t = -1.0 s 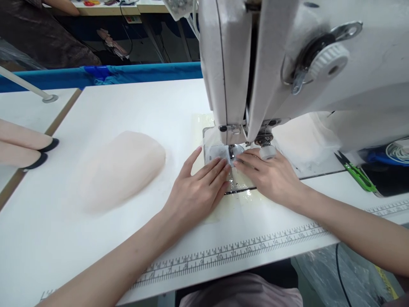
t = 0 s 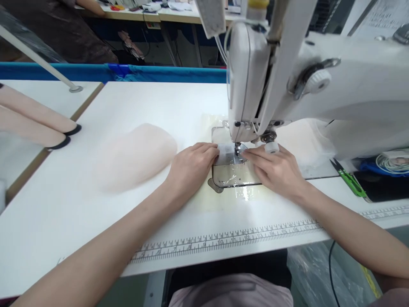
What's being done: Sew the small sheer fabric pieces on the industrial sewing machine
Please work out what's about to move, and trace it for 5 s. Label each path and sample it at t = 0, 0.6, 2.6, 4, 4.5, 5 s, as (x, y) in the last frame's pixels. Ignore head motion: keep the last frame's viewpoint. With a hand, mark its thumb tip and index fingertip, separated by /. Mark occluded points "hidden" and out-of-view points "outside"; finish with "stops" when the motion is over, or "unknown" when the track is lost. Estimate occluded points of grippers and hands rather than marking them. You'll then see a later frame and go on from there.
sheer pale pink fabric piece: (229, 153) (130, 210) hidden hidden hidden hidden
sheer pale pink fabric piece: hidden hidden hidden (320, 248) (313, 282) (227, 272)
left hand: (215, 155)/(219, 155) (115, 193)/(138, 177) (211, 222)/(232, 212) (296, 167)/(297, 148) (306, 295)/(284, 256) (223, 211)/(221, 244)
right hand: (256, 162)/(241, 156) (145, 176)/(153, 189) (333, 156)/(317, 140) (305, 244)/(306, 240) (293, 280)/(326, 263) (242, 253)/(261, 250)

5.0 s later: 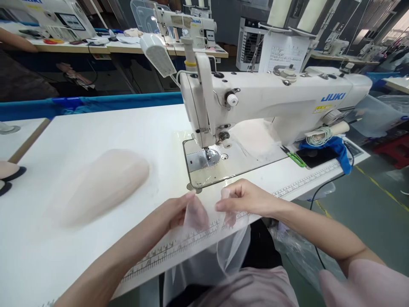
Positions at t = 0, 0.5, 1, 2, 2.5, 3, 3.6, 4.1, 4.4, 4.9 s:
sheer pale pink fabric piece: (208, 239) (209, 211) (204, 188) (207, 190) (207, 190) (208, 191) (216, 186) (214, 177) (214, 175) (213, 173)
left hand: (198, 199)/(203, 226) (215, 188)/(206, 190) (200, 175)/(200, 177) (202, 177)/(203, 179) (205, 178)/(208, 171) (207, 182)/(207, 188) (211, 183)/(215, 174) (212, 180)/(215, 167) (213, 177)/(212, 164) (213, 177)/(213, 164)
right hand: (213, 216)/(232, 217) (216, 185)/(216, 184) (209, 173)/(209, 172) (212, 177)/(208, 176) (214, 175)/(210, 177) (212, 177)/(212, 181) (214, 164)/(215, 167) (215, 166)/(214, 162) stops

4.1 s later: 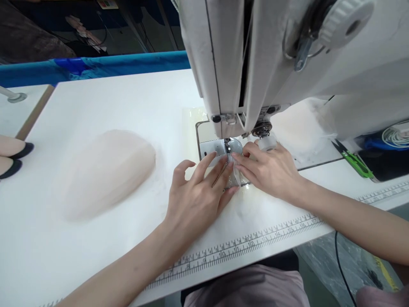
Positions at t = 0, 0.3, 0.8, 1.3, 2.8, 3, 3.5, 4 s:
sheer pale pink fabric piece: (236, 178) (235, 175) (234, 172) (234, 171) (237, 181) (236, 179) (232, 168) (232, 159)
left hand: (234, 185)/(238, 166) (235, 181)/(235, 161) (235, 180)/(235, 160) (234, 178)/(233, 157) (232, 195)/(236, 190) (229, 199)/(241, 186) (227, 189)/(239, 176) (226, 171)/(234, 160)
right hand: (239, 163)/(236, 156) (240, 160)/(236, 152) (240, 159)/(236, 151) (242, 158)/(237, 150) (251, 178)/(247, 185) (251, 180)/(247, 188) (248, 174)/(241, 176) (244, 158)/(235, 159)

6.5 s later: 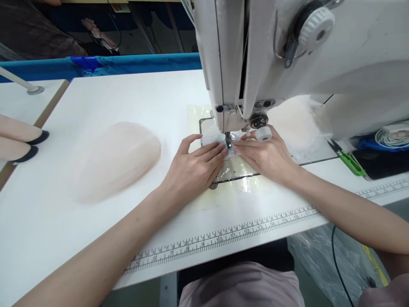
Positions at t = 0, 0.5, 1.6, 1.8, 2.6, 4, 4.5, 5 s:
sheer pale pink fabric piece: (225, 143) (228, 143) (235, 165) (236, 165) (234, 159) (235, 146) stops
left hand: (223, 161)/(232, 152) (226, 164)/(228, 149) (227, 168)/(235, 151) (229, 169)/(233, 155) (234, 173)/(233, 153) (232, 155)/(229, 151) (227, 149)/(225, 157) (229, 149)/(227, 160)
right hand: (241, 148)/(235, 151) (245, 147)/(234, 149) (247, 160)/(236, 158) (243, 158)/(235, 155) (240, 154)/(236, 147) (240, 142)/(239, 144) (237, 142)/(236, 144) (236, 143)/(239, 145)

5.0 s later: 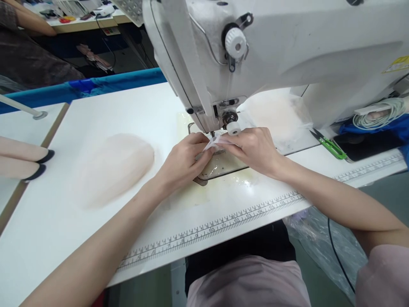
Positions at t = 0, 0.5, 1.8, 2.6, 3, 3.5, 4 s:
sheer pale pink fabric piece: (216, 143) (218, 157) (215, 156) (214, 156) (215, 152) (214, 154) (213, 154)
left hand: (212, 148)/(213, 158) (212, 163)/(218, 160) (207, 162)/(218, 151) (208, 161)/(217, 150) (211, 150)/(217, 160) (212, 154)/(217, 162) (210, 173)/(222, 162)
right hand: (217, 141)/(223, 144) (220, 160)/(224, 163) (229, 160)/(225, 167) (222, 158)/(219, 159) (221, 150)/(218, 152) (219, 154)/(218, 156) (227, 166)/(228, 175)

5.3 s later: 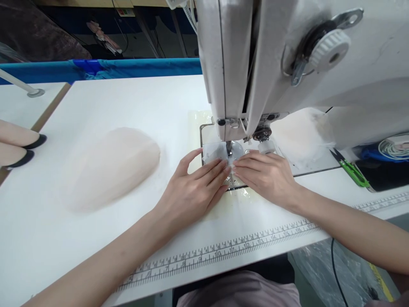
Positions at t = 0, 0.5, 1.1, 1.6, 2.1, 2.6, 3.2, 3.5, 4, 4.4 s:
sheer pale pink fabric piece: (229, 162) (228, 160) (228, 155) (224, 148) (224, 148) (226, 182) (216, 186) (221, 185) (221, 194) (222, 193)
left hand: (225, 184)/(236, 170) (228, 184)/(233, 166) (228, 178)/(229, 158) (228, 170)/(229, 152) (222, 169)/(218, 154) (214, 176)/(211, 172) (214, 162)/(210, 170) (227, 178)/(222, 169) (225, 184)/(234, 182) (225, 182)/(229, 184)
right hand: (240, 166)/(238, 173) (240, 169)/(236, 168) (239, 166)/(235, 162) (238, 163)/(236, 153) (248, 155)/(241, 152) (245, 160)/(242, 160) (231, 190)/(230, 187) (234, 194)/(227, 173) (236, 184)/(234, 176) (239, 180)/(234, 184)

